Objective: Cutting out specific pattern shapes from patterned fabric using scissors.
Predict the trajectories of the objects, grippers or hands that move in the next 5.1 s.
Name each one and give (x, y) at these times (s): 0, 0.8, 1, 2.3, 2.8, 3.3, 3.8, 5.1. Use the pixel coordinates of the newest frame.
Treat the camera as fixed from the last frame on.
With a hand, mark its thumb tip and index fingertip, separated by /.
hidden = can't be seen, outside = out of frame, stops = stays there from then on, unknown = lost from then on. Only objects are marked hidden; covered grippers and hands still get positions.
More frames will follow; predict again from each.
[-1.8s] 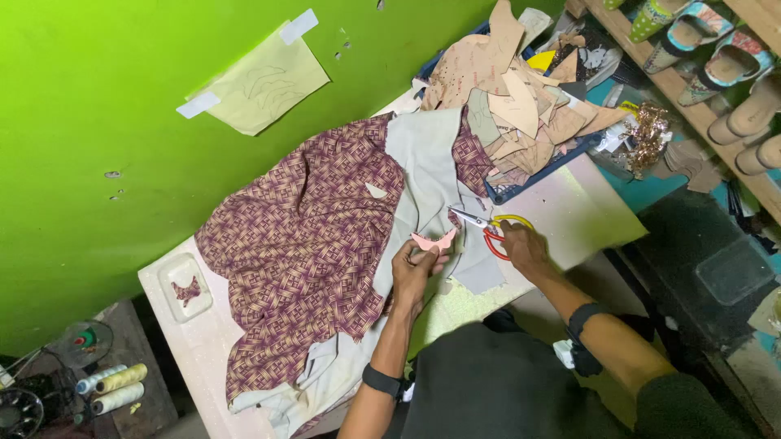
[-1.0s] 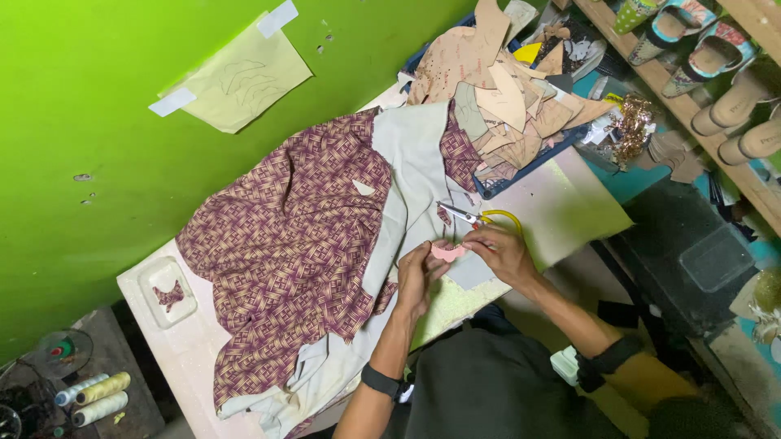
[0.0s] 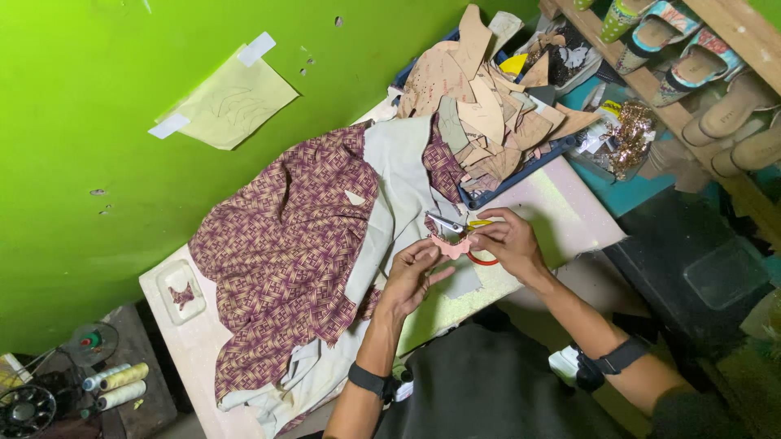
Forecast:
scissors with red and yellow handles: (465, 230) (465, 230) (465, 230) (465, 230) (466, 226) (470, 225) (453, 251) (474, 235)
small pink pattern template: (453, 248) (449, 236) (448, 239) hidden (522, 224) stops
small purple patterned fabric cutout: hidden (428, 235) (429, 236) (416, 246) (422, 243) (428, 241) (425, 243) (412, 277)
left hand: (434, 251)/(442, 243) (427, 232)/(432, 228) (424, 231)/(428, 228) (404, 243)/(407, 239) (404, 248)/(407, 247) (391, 248)/(392, 243) (381, 248)/(384, 245) (378, 312)/(374, 307)
right hand: (475, 239)/(479, 217) (473, 238)/(475, 225) (471, 240)/(473, 228) (497, 228)/(492, 222) (479, 241)/(477, 234) (485, 245)/(483, 227) (436, 273)/(439, 278) (470, 267)/(483, 250)

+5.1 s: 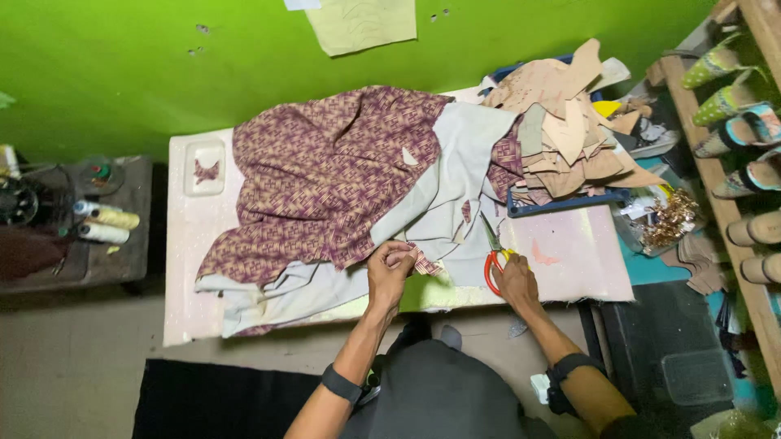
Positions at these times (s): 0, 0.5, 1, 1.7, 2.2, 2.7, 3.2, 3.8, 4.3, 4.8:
scissors with red and yellow handles: (497, 250) (505, 246) (523, 258) stops
small purple patterned fabric cutout: (422, 261) (401, 299) (339, 322) (269, 283) (232, 217) (231, 181) stops
large purple patterned fabric: (336, 177) (336, 177) (336, 177) (336, 177) (336, 177) (336, 177) (342, 187) (368, 189) (383, 193) (371, 175)
left hand: (416, 254)/(412, 249) (383, 316)/(381, 307) (261, 379)/(262, 372) (140, 344)/(154, 332) (117, 233)/(142, 228) (127, 237)/(146, 237) (182, 265)/(191, 264) (319, 279)/(320, 258) (349, 270)/(347, 261) (411, 236)/(431, 247)
right hand: (493, 267)/(511, 259) (498, 274)/(510, 261) (292, 372)/(291, 362) (178, 314)/(179, 312) (152, 218)/(161, 212) (149, 221)/(168, 210) (227, 260)/(246, 254) (394, 265)/(403, 270) (504, 249)/(500, 242) (457, 241)/(449, 223)

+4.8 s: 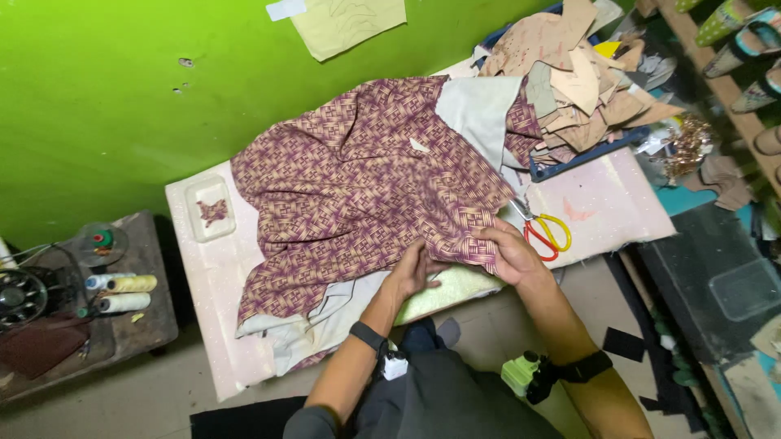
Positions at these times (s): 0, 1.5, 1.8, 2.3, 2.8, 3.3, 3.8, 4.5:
small pink pattern template: (576, 212) (576, 212) (576, 212) (555, 221) (532, 231) (509, 242) (509, 238) hidden
left hand: (425, 237)/(446, 244) (446, 248)/(452, 241) (439, 271)/(444, 263) (451, 277)/(451, 273) (456, 280)/(448, 266) (434, 277)/(435, 263) (413, 293)/(408, 286) (444, 283)/(448, 274)
right hand: (478, 232)/(465, 216) (489, 230)/(484, 228) (502, 250)/(503, 252) (575, 228)/(573, 220) (579, 229)/(578, 211) (503, 234)/(499, 236) (506, 226)/(507, 223) (515, 218)/(518, 217)

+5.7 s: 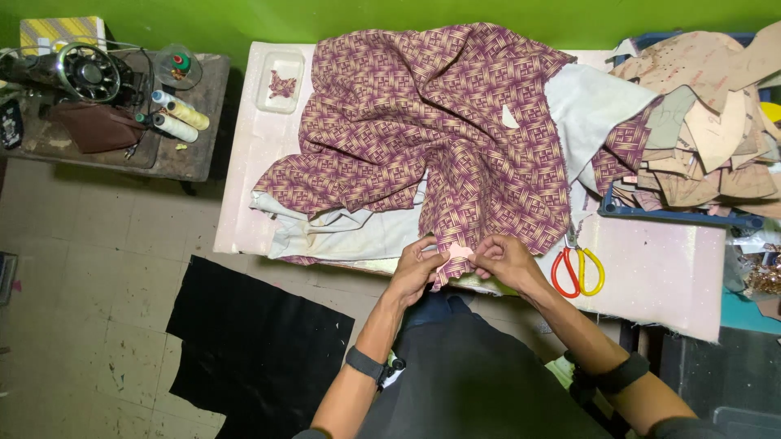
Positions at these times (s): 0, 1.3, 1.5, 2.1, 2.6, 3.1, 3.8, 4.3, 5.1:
left hand: (448, 255)/(448, 243) (453, 246)/(446, 234) (451, 248)/(448, 234) (450, 249)/(451, 247) (450, 249)/(447, 250) (451, 243)/(436, 228) (448, 252)/(459, 241) (450, 250)/(460, 238) (451, 247)/(460, 234)
right hand: (471, 257)/(475, 258) (477, 245)/(478, 241) (479, 245)/(478, 237) (476, 247)/(475, 239) (481, 247)/(479, 239) (480, 247)/(480, 238) (479, 249)/(480, 240) (482, 242)/(484, 234) (472, 243)/(466, 241)

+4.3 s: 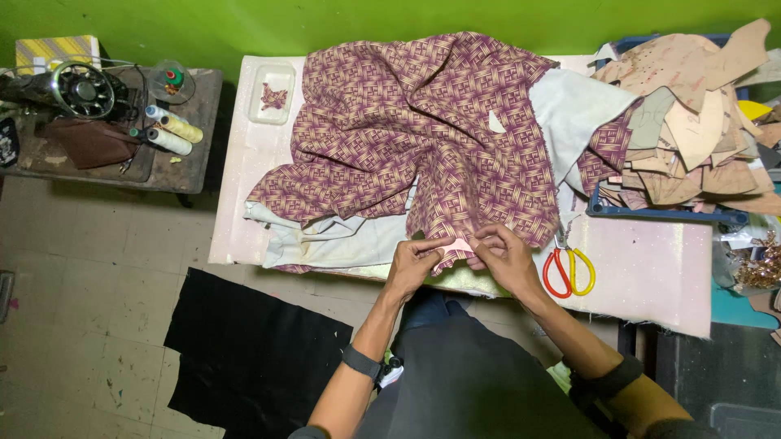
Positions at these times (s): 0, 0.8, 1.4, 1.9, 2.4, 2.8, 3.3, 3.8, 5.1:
left hand: (443, 253)/(452, 241) (443, 251)/(451, 237) (445, 247)/(444, 245) (451, 248)/(452, 241) (455, 249)/(455, 241) (451, 247)/(451, 242) (449, 250)/(450, 238) (456, 242)/(456, 238) (458, 241)/(457, 239)
right hand: (474, 244)/(475, 237) (464, 246)/(458, 244) (466, 246)/(465, 242) (462, 250)/(462, 249) (466, 250)/(465, 247) (471, 249)/(478, 251) (474, 248)/(477, 250) (476, 246)/(477, 246) (550, 280)/(577, 267)

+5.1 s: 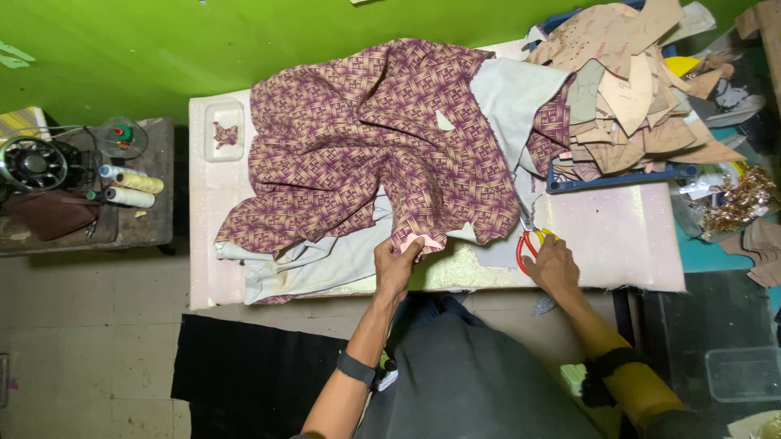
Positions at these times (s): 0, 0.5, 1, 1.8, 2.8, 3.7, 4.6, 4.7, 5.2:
scissors with red and yellow handles: (531, 232) (534, 234) (556, 232) (472, 277) (466, 276) (467, 278) stops
right hand: (524, 261)/(548, 244) (535, 257)/(552, 244) (539, 254)/(552, 242) (478, 286)/(485, 301) (471, 283)/(475, 302) (471, 286)/(483, 304) (475, 288)/(485, 303) stops

